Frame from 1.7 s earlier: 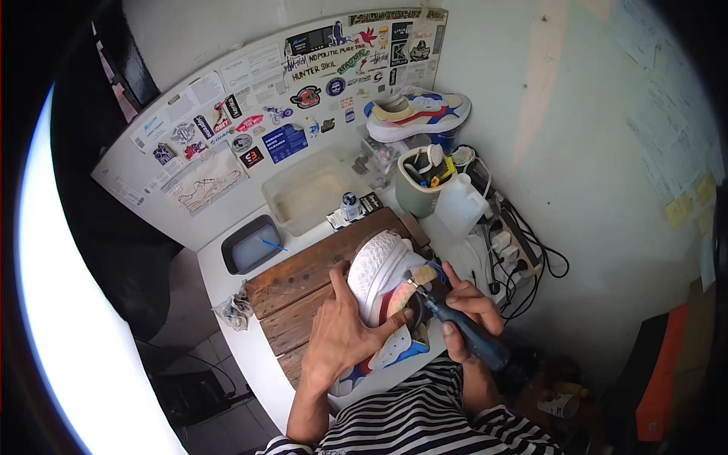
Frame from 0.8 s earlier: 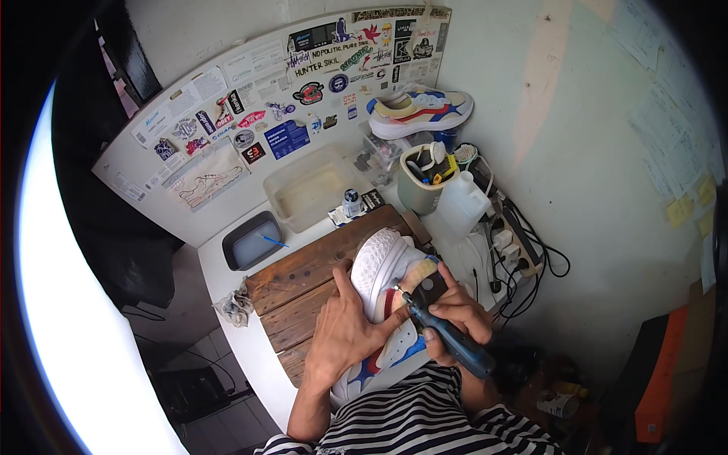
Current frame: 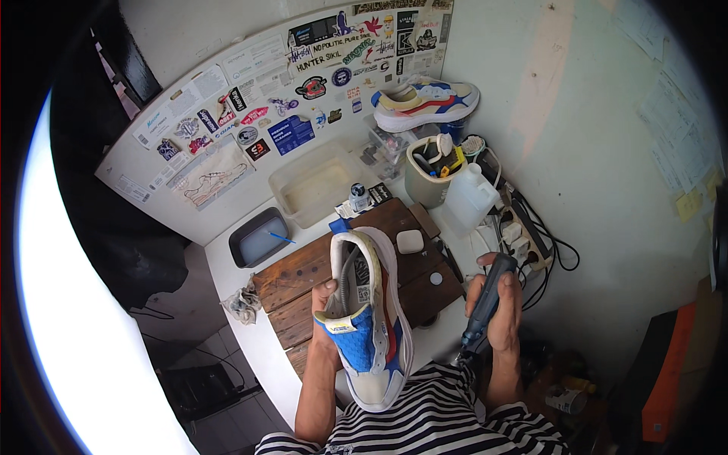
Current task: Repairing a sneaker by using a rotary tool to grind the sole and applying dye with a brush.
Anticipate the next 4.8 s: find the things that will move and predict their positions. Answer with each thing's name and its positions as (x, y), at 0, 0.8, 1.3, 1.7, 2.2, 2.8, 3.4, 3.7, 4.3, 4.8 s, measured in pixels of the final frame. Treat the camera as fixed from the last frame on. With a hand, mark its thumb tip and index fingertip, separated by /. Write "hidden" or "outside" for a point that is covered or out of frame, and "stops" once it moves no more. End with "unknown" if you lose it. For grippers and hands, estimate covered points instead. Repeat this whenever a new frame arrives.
white sneaker with red and blue panels: (370, 318) (355, 320) (358, 321) (356, 326) (367, 305) (384, 290) (361, 280) (341, 272) (331, 281) (331, 280)
dark teal rotary tool: (487, 299) (461, 306) (487, 293) (530, 195) (518, 196) (517, 202) (521, 201) stops
left hand: (325, 279)/(358, 274) (302, 297)/(335, 272) (316, 292)/(360, 280) (308, 300)/(367, 287) (324, 269)/(367, 254) (349, 252)/(376, 246) (319, 267)/(340, 251) (306, 293)/(302, 261) (298, 312)/(296, 274) (298, 309)/(301, 274)
right hand: (507, 273)/(482, 258) (467, 284)/(447, 272) (492, 274)/(482, 254) (522, 195)/(526, 179) (511, 199)/(515, 190) (515, 200)/(518, 197) (490, 177)/(493, 169) (438, 180)/(434, 178) (438, 161)/(435, 160) (433, 165)/(422, 157)

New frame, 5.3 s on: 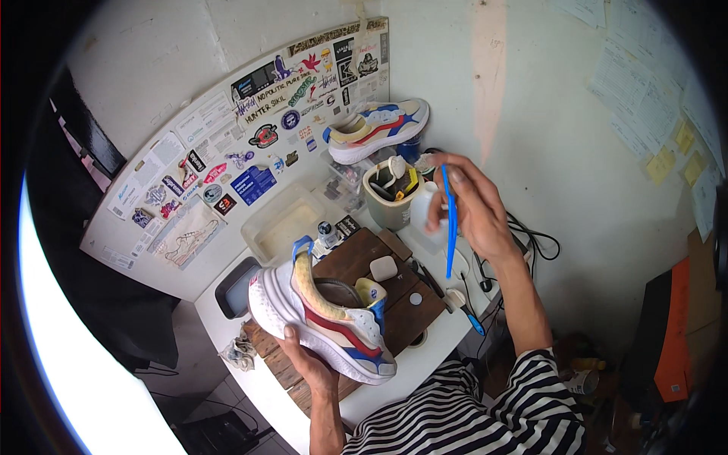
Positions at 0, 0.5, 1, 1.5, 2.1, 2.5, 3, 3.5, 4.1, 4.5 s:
white sneaker with red and blue panels: (318, 318) (332, 310) (325, 321) (325, 318) (326, 321) (325, 322) (324, 322) (328, 321) (322, 316) (322, 314)
small blue brush: (452, 220) (439, 327) (437, 320) (436, 319) (431, 317) (436, 317) (426, 319) (431, 317) stops
left hand: (278, 332)/(287, 307) (282, 307)/(286, 290) (266, 314)/(286, 293) (267, 312)/(285, 291) (268, 313)/(286, 292) (268, 313)/(283, 295) (267, 314)/(283, 295) (271, 313)/(288, 293) (259, 323)/(268, 301) (256, 322)/(267, 296)
right hand: (450, 177)/(426, 168) (427, 307)/(411, 289) (435, 289)/(413, 274) (423, 304)/(413, 275) (425, 294)/(410, 279) (433, 287)/(414, 285) (419, 302)/(406, 278) (434, 287)/(413, 287) (439, 286)/(417, 285) (425, 300)/(414, 274)

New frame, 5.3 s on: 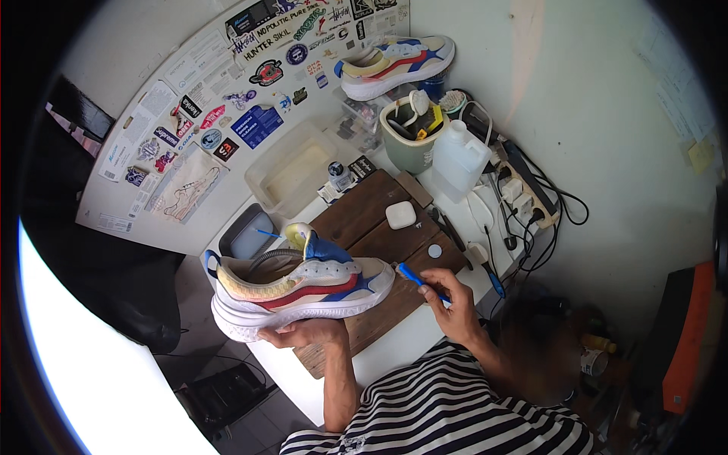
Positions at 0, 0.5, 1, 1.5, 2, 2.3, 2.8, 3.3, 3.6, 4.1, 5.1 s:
white sneaker with red and blue panels: (298, 289) (301, 290) (301, 288) (303, 287) (342, 296) (354, 295) (366, 302) (373, 305) (376, 309) (386, 303) (395, 293)
small blue brush: (424, 286) (404, 296) (408, 295) (433, 281) (418, 347) (414, 342) (431, 263) (402, 338) (402, 339) (489, 224) (432, 311)
left hand: (266, 330)/(244, 314) (264, 331)/(248, 306) (250, 326)/(248, 290) (257, 277)/(265, 249) (308, 257)/(343, 226) (330, 256)/(368, 230) (343, 278)/(380, 256) (344, 289)/(382, 269) (351, 280)/(390, 264) (355, 247)/(394, 235) (354, 252)/(375, 240)
right hand: (425, 288)/(422, 272) (408, 305)/(401, 289) (418, 304)/(408, 285) (436, 299)/(425, 288) (426, 342)/(411, 336) (428, 331)/(412, 323) (430, 298)/(416, 282) (418, 310)/(403, 305) (422, 314)/(405, 311) (484, 235)/(479, 221) (453, 313)/(432, 314)

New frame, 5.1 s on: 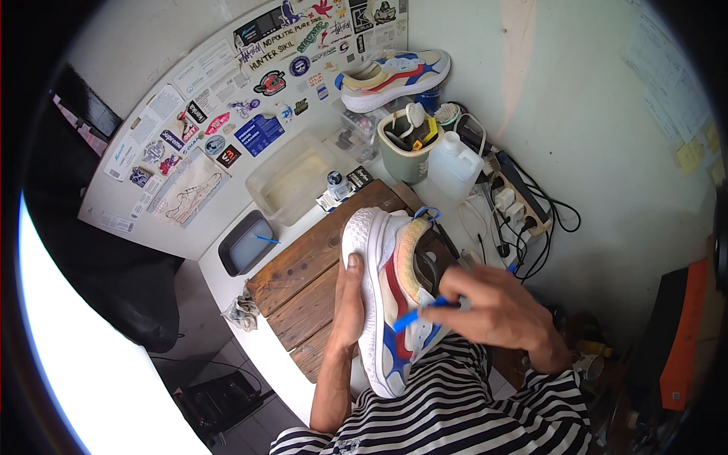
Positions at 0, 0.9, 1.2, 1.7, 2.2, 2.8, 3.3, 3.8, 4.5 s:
white sneaker with red and blue panels: (391, 296) (391, 306) (393, 318) (368, 314) (360, 309) hidden hidden hidden (346, 262)
small blue brush: (428, 311) (465, 268) (463, 277) (455, 210) (414, 259) (425, 249) (399, 325) (427, 316) (415, 279)
left hand: (353, 254)/(373, 244) (346, 297)/(365, 263) (336, 304)/(365, 272) (324, 279)/(372, 265) (343, 297)/(386, 282) unknown
right hand: (448, 313)/(428, 313) (480, 254)/(469, 242) (474, 264)/(465, 254) (453, 235)/(442, 219) (434, 268)/(419, 253) (428, 272)/(419, 254) (418, 320)/(395, 309) (438, 339)/(421, 332) (431, 305)/(413, 298)

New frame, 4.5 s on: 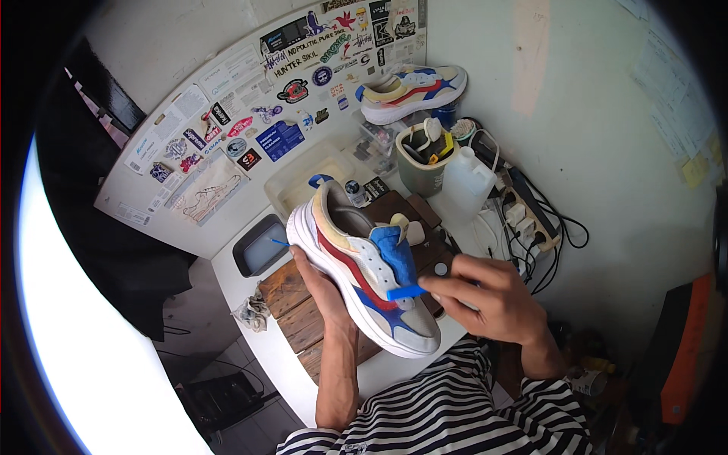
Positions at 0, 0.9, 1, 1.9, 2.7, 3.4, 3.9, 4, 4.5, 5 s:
white sneaker with red and blue panels: (359, 268) (332, 263) (334, 262) (325, 263) (335, 264) (316, 270) (318, 272) (314, 274) (312, 273) hidden
small blue brush: (427, 287) (451, 329) (438, 337) (445, 302) (460, 293) (426, 302) (393, 328) (423, 309) (472, 274) (475, 286)
left hand: (290, 247)/(319, 222) (263, 250)/(292, 224) (266, 248)/(295, 222) (246, 276)/(263, 242) (258, 279)/(276, 243) (241, 312)/(247, 265) (242, 321)/(242, 274) (240, 322)/(240, 276) (239, 307)/(252, 269) unknown
right hand: (440, 312)/(423, 304) (449, 338)/(434, 332) (448, 341)/(432, 333) (455, 308)/(446, 296) (465, 302)/(460, 285) (431, 308)/(430, 295) (393, 336)/(389, 323) (419, 318)/(421, 303) (467, 282)/(470, 270) (468, 292)/(472, 276)

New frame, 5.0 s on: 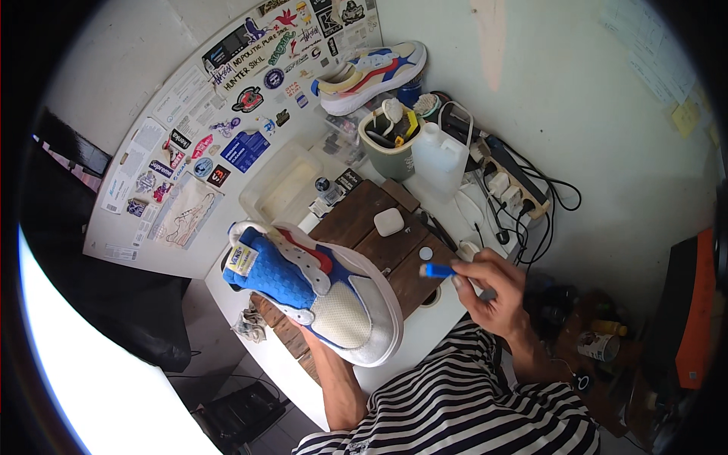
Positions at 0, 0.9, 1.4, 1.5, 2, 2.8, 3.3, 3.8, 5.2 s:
white sneaker with red and blue panels: hidden hidden hidden hidden hidden hidden (357, 258) (334, 244) (339, 256)
small blue brush: (457, 272) (421, 352) (426, 301) (427, 306) (420, 346) (412, 321) (455, 280) (433, 291) (393, 302)
right hand: (452, 279)/(453, 262) (419, 357)/(408, 359) (427, 316)/(415, 309) (425, 320)/(414, 312) (418, 343)/(409, 340) (413, 325)/(407, 318) (451, 286)/(452, 271) (435, 290)/(440, 279) (402, 298)/(404, 283)

